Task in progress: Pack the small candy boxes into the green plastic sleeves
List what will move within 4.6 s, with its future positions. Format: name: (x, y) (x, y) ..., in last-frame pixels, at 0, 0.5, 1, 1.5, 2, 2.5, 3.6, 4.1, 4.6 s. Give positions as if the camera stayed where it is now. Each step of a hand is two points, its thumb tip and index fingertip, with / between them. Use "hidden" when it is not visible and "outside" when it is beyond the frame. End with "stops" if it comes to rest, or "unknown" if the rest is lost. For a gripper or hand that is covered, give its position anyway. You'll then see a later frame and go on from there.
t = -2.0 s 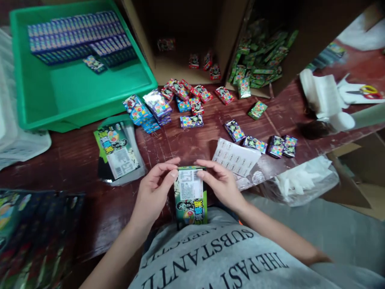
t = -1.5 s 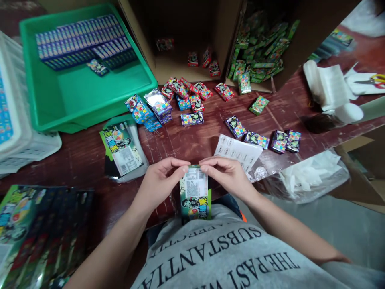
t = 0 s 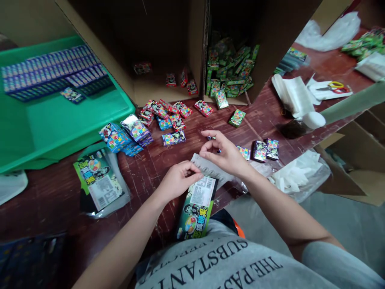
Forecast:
green plastic sleeve: (197, 207) (189, 211) (184, 214) (184, 208) (180, 221) (139, 246) outside outside outside
white sticker sheet: (212, 170) (187, 168) (189, 173) (176, 177) (176, 177) (180, 185) (171, 193) stops
stack of filled green sleeves: (31, 261) (31, 261) (31, 261) (31, 261) (31, 261) (31, 261) (31, 261) outside outside
left hand: (203, 175)/(200, 175) (182, 183)/(183, 180) (177, 183)/(178, 181) (176, 181)/(178, 177) (173, 195)/(174, 191) (135, 216)/(131, 201) unknown
right hand: (202, 153)/(202, 135) (196, 168)/(191, 151) (176, 166)/(158, 151) (183, 154)/(181, 137) (181, 189)/(167, 164) (201, 189)/(200, 167) outside outside outside

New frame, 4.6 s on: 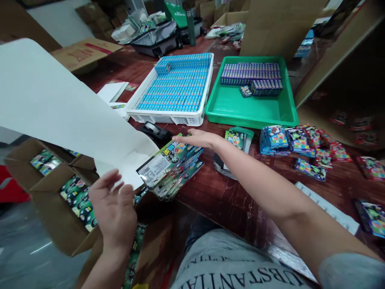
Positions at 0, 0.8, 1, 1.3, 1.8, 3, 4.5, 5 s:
green plastic sleeve: (167, 159) (190, 178) (189, 174) (188, 170) (186, 166) hidden hidden hidden
stack of filled green sleeves: (176, 177) (202, 201) (202, 195) (203, 189) (204, 191) (109, 156) (135, 161) (135, 161)
green plastic sleeve: (235, 144) (235, 144) (235, 144) (235, 144) (235, 144) (235, 144) (235, 144) (235, 177)
left hand: (135, 181)/(120, 169) (162, 193)/(188, 202) (159, 192)/(187, 198) (162, 195)/(186, 198) (186, 214)/(166, 192) (123, 189)/(116, 179) (182, 168)/(167, 151) (249, 167)/(239, 164)
right hand: (175, 140)/(185, 135) (192, 178)/(183, 180) (187, 183)/(187, 178) (189, 186)/(184, 177) (190, 195)/(181, 162) (121, 181)/(80, 134) (196, 162)/(208, 137) (253, 224)/(244, 208)

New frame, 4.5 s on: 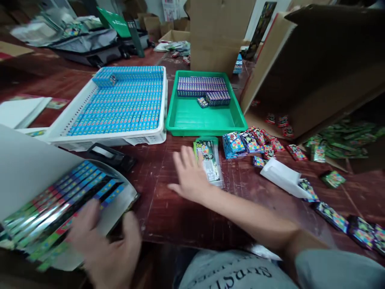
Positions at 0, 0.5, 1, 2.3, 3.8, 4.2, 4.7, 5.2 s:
green plastic sleeve: (208, 161) (213, 193) (239, 224) (241, 223) (225, 198) (222, 217) (221, 233) (221, 233)
blue candy box: hidden hidden (243, 140) (243, 140) (243, 140) (243, 140) (243, 142) (267, 200)
purple candy box: hidden hidden (257, 140) (257, 140) (257, 140) (257, 140) (262, 141) (281, 204)
left hand: (149, 206)/(122, 190) (221, 182)/(212, 178) (254, 213)/(250, 213) (237, 193)/(236, 190) (232, 193)/(213, 178) (212, 187)/(192, 168) (245, 158)/(247, 123) (265, 226)/(268, 181)
right hand: (167, 189)/(174, 156) (237, 244)/(226, 228) (255, 204)/(248, 192) (261, 198)/(254, 192) (257, 217)/(255, 210) (265, 196)/(257, 178) (259, 158)/(254, 127) (271, 219)/(273, 181)

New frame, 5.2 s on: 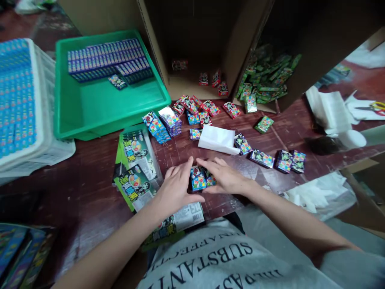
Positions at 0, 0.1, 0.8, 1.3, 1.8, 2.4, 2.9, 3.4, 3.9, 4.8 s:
green plastic sleeve: (174, 222) (179, 216) (183, 208) (187, 198) (190, 195) (196, 191) (197, 185) (197, 185) (197, 185) (199, 188)
blue candy box: (198, 178) (205, 176) (214, 194) (214, 190) hidden hidden hidden hidden hidden hidden
purple candy box: (210, 177) (217, 175) (226, 191) (223, 190) (224, 186) (226, 186) hidden hidden hidden hidden
green candy box: (251, 103) (251, 103) (251, 103) (251, 103) (251, 103) (251, 103) (251, 103) (250, 92) (258, 180) (251, 185)
left hand: (201, 203)/(193, 160) (196, 220)/(190, 174) (196, 221)/(193, 186) (197, 211)/(197, 182) (199, 205)/(201, 178) (203, 203)/(206, 174) (211, 179)/(212, 157) (217, 98)/(219, 95) (245, 207)/(249, 195) (238, 196)/(237, 172)
right hand: (206, 193)/(199, 158) (212, 194)/(206, 159) (221, 206)/(209, 185) (226, 214)/(212, 179) (230, 198)/(219, 176) (230, 203)/(224, 177) (243, 179)/(240, 163) (250, 111)/(245, 88) (261, 187)/(257, 177) (250, 205)/(246, 168)

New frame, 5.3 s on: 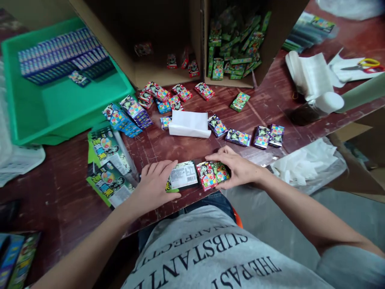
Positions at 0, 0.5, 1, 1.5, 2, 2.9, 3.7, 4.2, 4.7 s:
white sticker sheet: (189, 124) (189, 124) (189, 124) (189, 124) (189, 124) (189, 124) (182, 131) (184, 126) (184, 128)
green plastic sleeve: (170, 178) (174, 177) (177, 177) (188, 173) (188, 180) (195, 183) (191, 177) stops
red candy box: (206, 175) (199, 171) hidden hidden hidden hidden hidden hidden hidden
green candy box: (221, 172) (211, 169) (207, 168) hidden hidden hidden hidden hidden hidden
left hand: (180, 193)/(178, 162) (182, 190)/(179, 163) (183, 188)/(180, 162) (192, 176)/(176, 148) (179, 167)/(171, 159) (185, 162)/(185, 161) (176, 131)/(159, 100) (167, 116)/(161, 104) (169, 115)/(167, 115)
right hand: (218, 188)/(206, 157) (213, 192)/(200, 151) (213, 182)/(200, 158) (205, 164)/(200, 149) (196, 155)/(195, 149) (201, 156)/(202, 158) (201, 111)/(203, 121) (186, 111)/(188, 106) (188, 112)/(193, 109)

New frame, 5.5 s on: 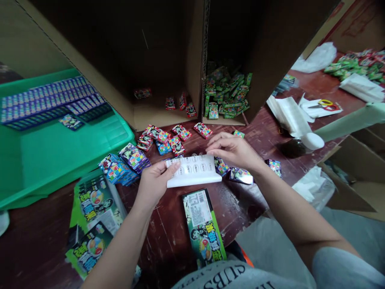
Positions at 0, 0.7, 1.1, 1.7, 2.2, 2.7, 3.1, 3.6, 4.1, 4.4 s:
green plastic sleeve: (203, 227) (206, 230) (211, 248) (200, 258) (180, 246) (183, 281) (184, 280) (187, 275) (181, 285) outside
left hand: (182, 165)/(181, 167) (192, 198)/(191, 189) (202, 218)/(202, 213) (190, 246)/(190, 210) (164, 281)/(154, 253) (164, 251)/(164, 239) (169, 241)/(165, 245) (169, 256)/(173, 253) (163, 263)/(168, 260) outside
right hand: (209, 153)/(207, 152) (221, 190)/(216, 155) (209, 216)/(204, 174) (214, 223)/(217, 186) (194, 237)/(204, 187) (186, 251)/(182, 196) (183, 241)/(186, 188) (196, 252)/(186, 224) (177, 254)/(171, 247) (116, 286)/(104, 268)

